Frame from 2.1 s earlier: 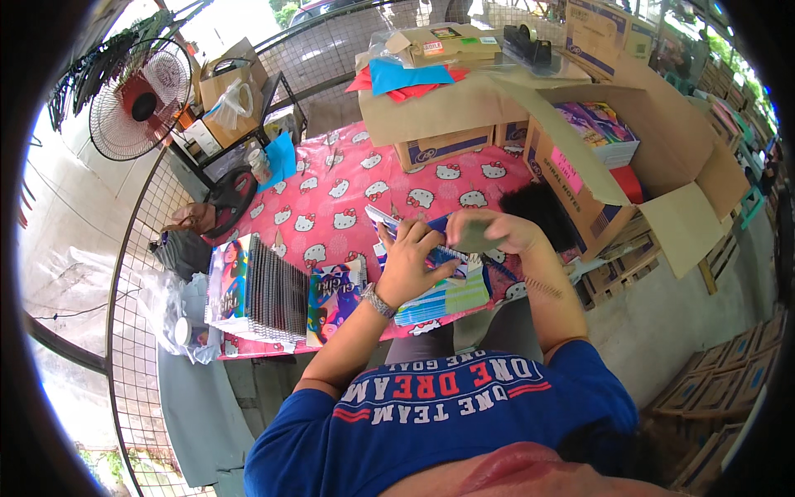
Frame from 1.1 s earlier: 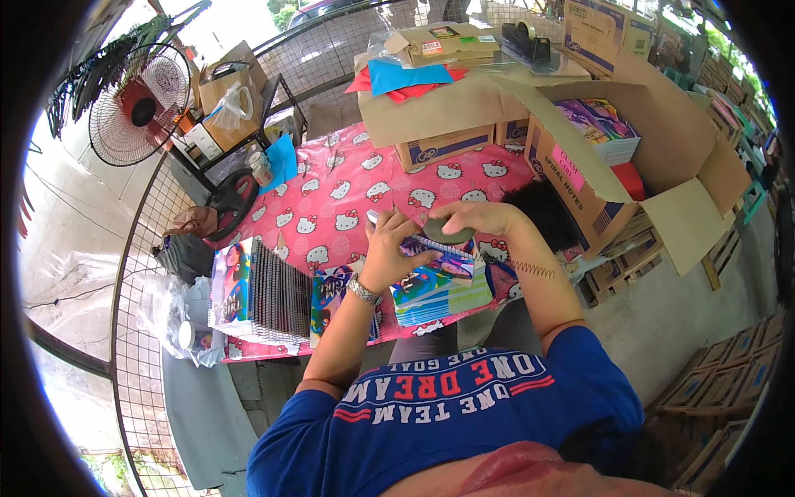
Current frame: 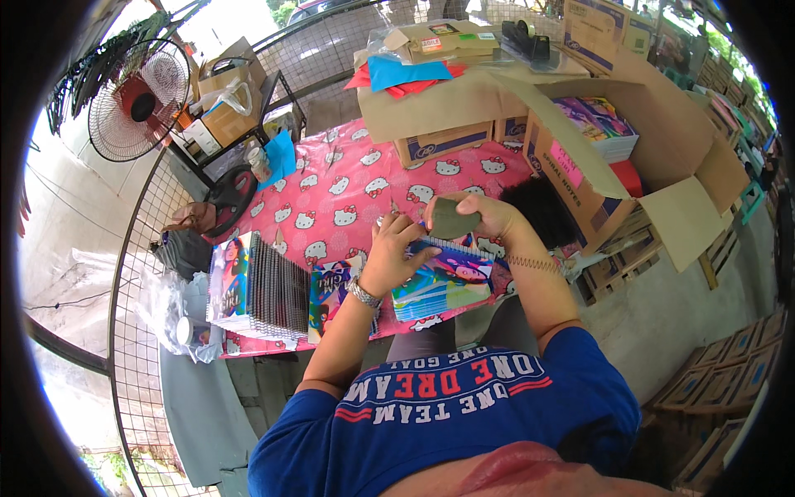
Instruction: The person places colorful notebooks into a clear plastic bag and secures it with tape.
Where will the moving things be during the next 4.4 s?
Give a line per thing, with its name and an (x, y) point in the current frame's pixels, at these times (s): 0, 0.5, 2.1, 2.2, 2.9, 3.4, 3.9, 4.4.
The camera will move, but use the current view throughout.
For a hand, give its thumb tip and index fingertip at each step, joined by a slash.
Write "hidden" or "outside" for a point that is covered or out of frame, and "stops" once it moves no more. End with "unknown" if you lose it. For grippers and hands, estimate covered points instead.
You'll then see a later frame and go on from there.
dark green rubber pad: (453, 219) (455, 239) (448, 242) (445, 226) (472, 225) (482, 241) (456, 221) (432, 236)
right hand: (459, 217)/(429, 220) (444, 255)/(440, 241) (449, 254)/(432, 244) (446, 244)/(424, 233) (448, 234)/(434, 240) (443, 240)/(426, 247) (441, 209)/(427, 221) (430, 218)/(424, 228)

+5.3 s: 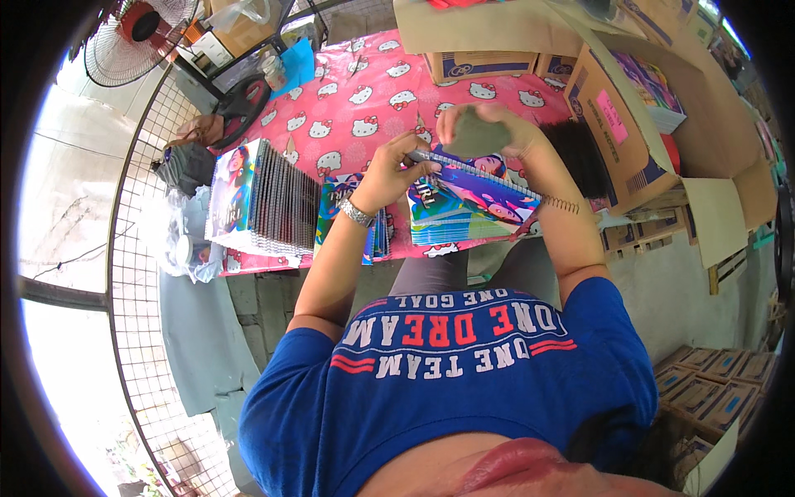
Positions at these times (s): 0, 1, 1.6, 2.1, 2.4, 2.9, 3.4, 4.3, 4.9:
colorful Glam Girl notebook: (477, 188) (445, 143) (465, 147) (474, 144) (461, 139) (349, 217) (361, 195) stops
colorful Glam Girl notebook: (445, 205) (445, 205) (445, 205) (445, 205) (445, 205) (445, 205) (462, 175) (464, 145) (466, 149)
dark green rubber pad: (477, 134) (506, 166) (513, 157) stops
blue-handled pliers: hidden hidden (521, 203) (440, 192) (437, 200) (523, 207) (531, 204) stops
black spiral binding coil: (502, 181) (456, 117) (474, 117) (472, 122) (458, 124) (384, 212) hidden hidden hidden
left hand: (434, 168)/(427, 153) (424, 140)/(420, 136) (430, 145)/(424, 141) (431, 153)/(425, 159) (416, 160)/(415, 154) (320, 241)/(312, 230) (450, 141)/(450, 133) (461, 147)/(464, 136) (478, 157)/(474, 143)
right hand: (469, 123)/(446, 147) (522, 166)/(531, 156) (521, 217)/(531, 192) (457, 213)/(461, 162) (463, 200)/(447, 178) (520, 193)/(520, 191) (538, 162)/(540, 156) (543, 158)/(531, 142) (512, 156)/(505, 142)

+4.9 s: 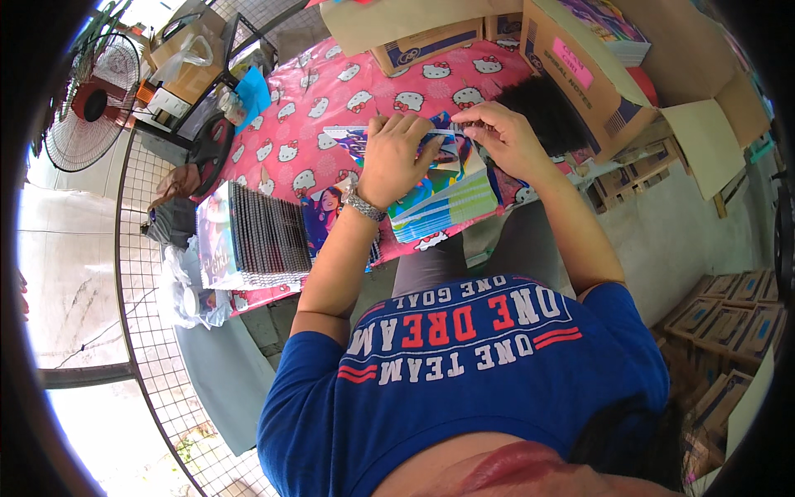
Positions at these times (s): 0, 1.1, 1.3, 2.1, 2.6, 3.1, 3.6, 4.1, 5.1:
colorful Glam Girl notebook: (407, 144) (405, 137) (402, 128) (420, 151) (418, 152) (415, 149) (421, 150) (427, 145) (443, 153)
dark green rubber pad: (469, 134) (469, 134) (471, 116) (468, 134) (495, 124) (471, 124) (449, 128) (455, 115) (423, 110)
black spiral binding coil: (499, 140) (491, 143) (485, 150) (523, 165) (512, 172) (501, 158) (489, 152) (486, 150) (469, 134)
left hand: (436, 143)/(429, 130) (448, 142)/(448, 129) (442, 149)/(442, 142) (444, 164)/(428, 150) (449, 168)/(429, 145) (454, 161)/(423, 137) (433, 157)/(412, 137) (433, 155)/(412, 132) (399, 143)/(390, 135)
right hand: (471, 132)/(459, 120) (478, 124)/(472, 122) (464, 137)/(471, 125) (475, 137)/(449, 134) (499, 122)/(455, 121) (471, 121)/(443, 122) (465, 121)/(436, 118) (473, 106)/(438, 107) (431, 95)/(406, 105)

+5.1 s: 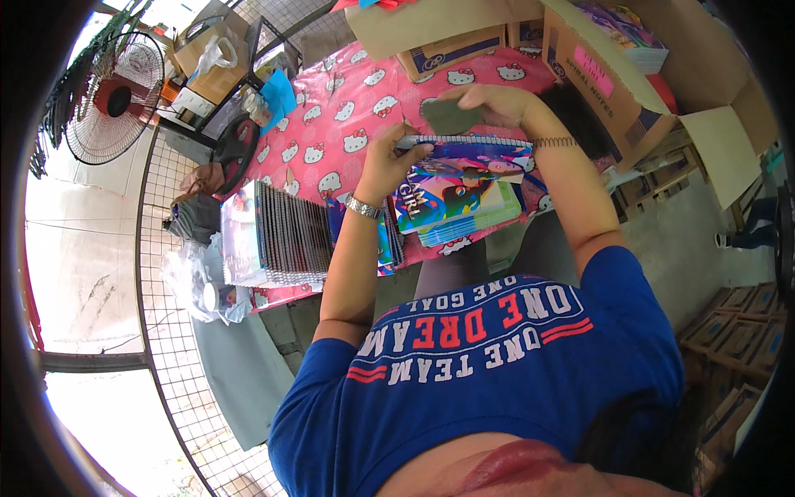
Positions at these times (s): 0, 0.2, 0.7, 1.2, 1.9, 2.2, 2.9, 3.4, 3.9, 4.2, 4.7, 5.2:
colorful Glam Girl notebook: (470, 158) (472, 160) (476, 160) (455, 137) (449, 140) (457, 132) (344, 186) (349, 229) stops
colorful Glam Girl notebook: (447, 199) (447, 199) (447, 199) (447, 199) (447, 199) (447, 199) (447, 199) (447, 199) (448, 169) (420, 150) (434, 163) (438, 160)
dark green rubber pad: (451, 116) (453, 116) (449, 121) (475, 128) (507, 137) stops
blue-handled pliers: (532, 185) (532, 185) (532, 185) (532, 185) (530, 160) (430, 184) (520, 167) (525, 187) stops
black spiral binding coil: (494, 140) (494, 144) (489, 141) (447, 115) (443, 113) (451, 111) (341, 168) hidden hidden hidden hidden hidden
black spiral binding coil: hidden hidden hidden hidden hidden hidden hidden hidden hidden hidden (521, 143) (521, 163)
left hand: (425, 148)/(417, 140) (430, 147)/(421, 138) (435, 147)/(423, 136) (414, 139)/(404, 134) (408, 150)/(402, 140) (413, 157)/(409, 148) (324, 168)/(315, 152) (405, 152)/(407, 139) (434, 143)/(434, 132) (434, 158)/(438, 143) (459, 156)/(444, 149) (460, 156)/(447, 148)
right hand: (458, 101)/(433, 110) (456, 107)/(430, 113) (456, 105)/(433, 107) (495, 135)/(494, 125) (522, 171)/(530, 147) (443, 191)/(438, 155) (513, 159)/(504, 136) (524, 137)/(530, 135) (534, 129)/(534, 125) (533, 122)/(533, 118) (503, 143)/(494, 132) (502, 169)/(494, 158)

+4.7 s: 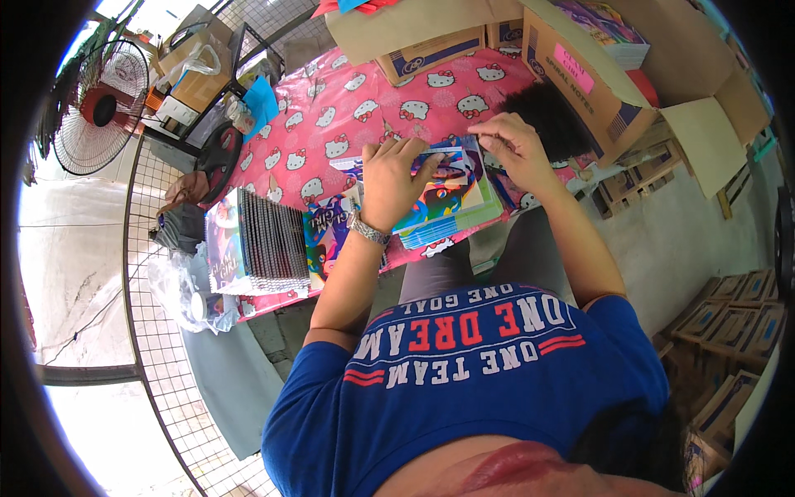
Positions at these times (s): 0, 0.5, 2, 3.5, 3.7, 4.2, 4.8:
colorful Glam Girl notebook: (405, 163) (408, 160) (425, 157) (450, 167) (445, 167) (432, 160) (427, 168)
dark green rubber pad: (487, 137) (487, 137) (485, 148) (489, 155) (489, 155) (449, 149) (445, 144)
black spiral binding coil: (499, 142) (501, 162) (482, 173) (515, 185) (515, 187) (475, 173) (474, 179)
left hand: (438, 158)/(423, 151) (439, 158)/(425, 150) (441, 171)/(430, 157) (456, 187)/(435, 171) (459, 185)/(435, 169) (437, 182)/(413, 161) (432, 180)/(405, 158)
right hand: (482, 143)/(472, 132) (481, 169)/(473, 158) (482, 161)/(484, 138) (477, 168)/(454, 163) (492, 157)/(459, 154) (444, 158)/(424, 157) (432, 143)/(413, 147)

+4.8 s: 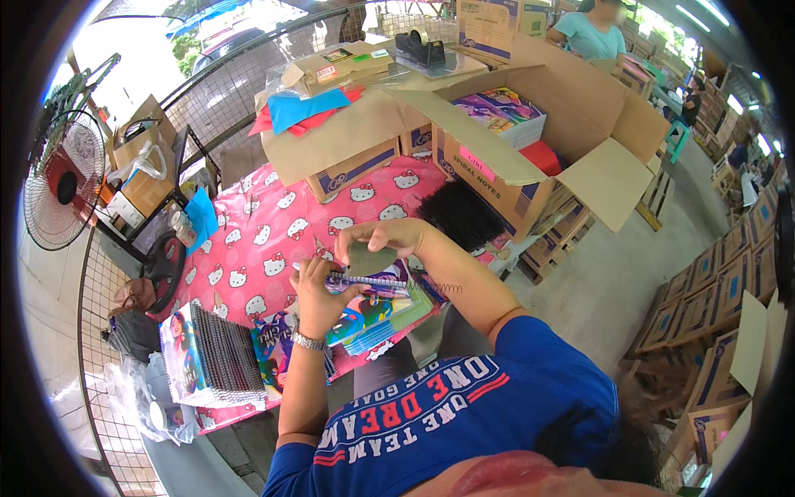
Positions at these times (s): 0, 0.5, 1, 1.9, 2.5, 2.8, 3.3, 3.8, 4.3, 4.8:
colorful Glam Girl notebook: (358, 285) (376, 283) (381, 279) (356, 257) (363, 257) (376, 260) (357, 256) (288, 353) (280, 345) (280, 345)
colorful Glam Girl notebook: (368, 311) (368, 311) (368, 311) (368, 311) (368, 311) (368, 311) (368, 311) (368, 311) (368, 311) (350, 291)
blue-handled pliers: (431, 288) hidden hidden (428, 271) (390, 292) (344, 298) (364, 311) (435, 271) (440, 280) (440, 280)
black spiral binding coil: (400, 283) (405, 276) (394, 272) (351, 233) (355, 234) (367, 247) (351, 248) hidden hidden hidden
left hand: (365, 289)/(338, 272) (348, 284)/(329, 270) (348, 279)/(331, 270) (316, 267)/(316, 265) (329, 270)/(323, 271) (332, 275)/(326, 271) (325, 288)/(320, 283) (275, 383)/(264, 381) (324, 279)/(323, 268) (357, 263)/(353, 254)
right hand: (360, 258)/(344, 263) (359, 242)/(341, 251) (349, 260)/(341, 261) (423, 275)/(421, 258) (399, 302)/(389, 270) (357, 313)/(342, 280) (365, 309)/(348, 293) (432, 258)/(433, 250) (434, 227)/(438, 222) (438, 220)/(434, 214)

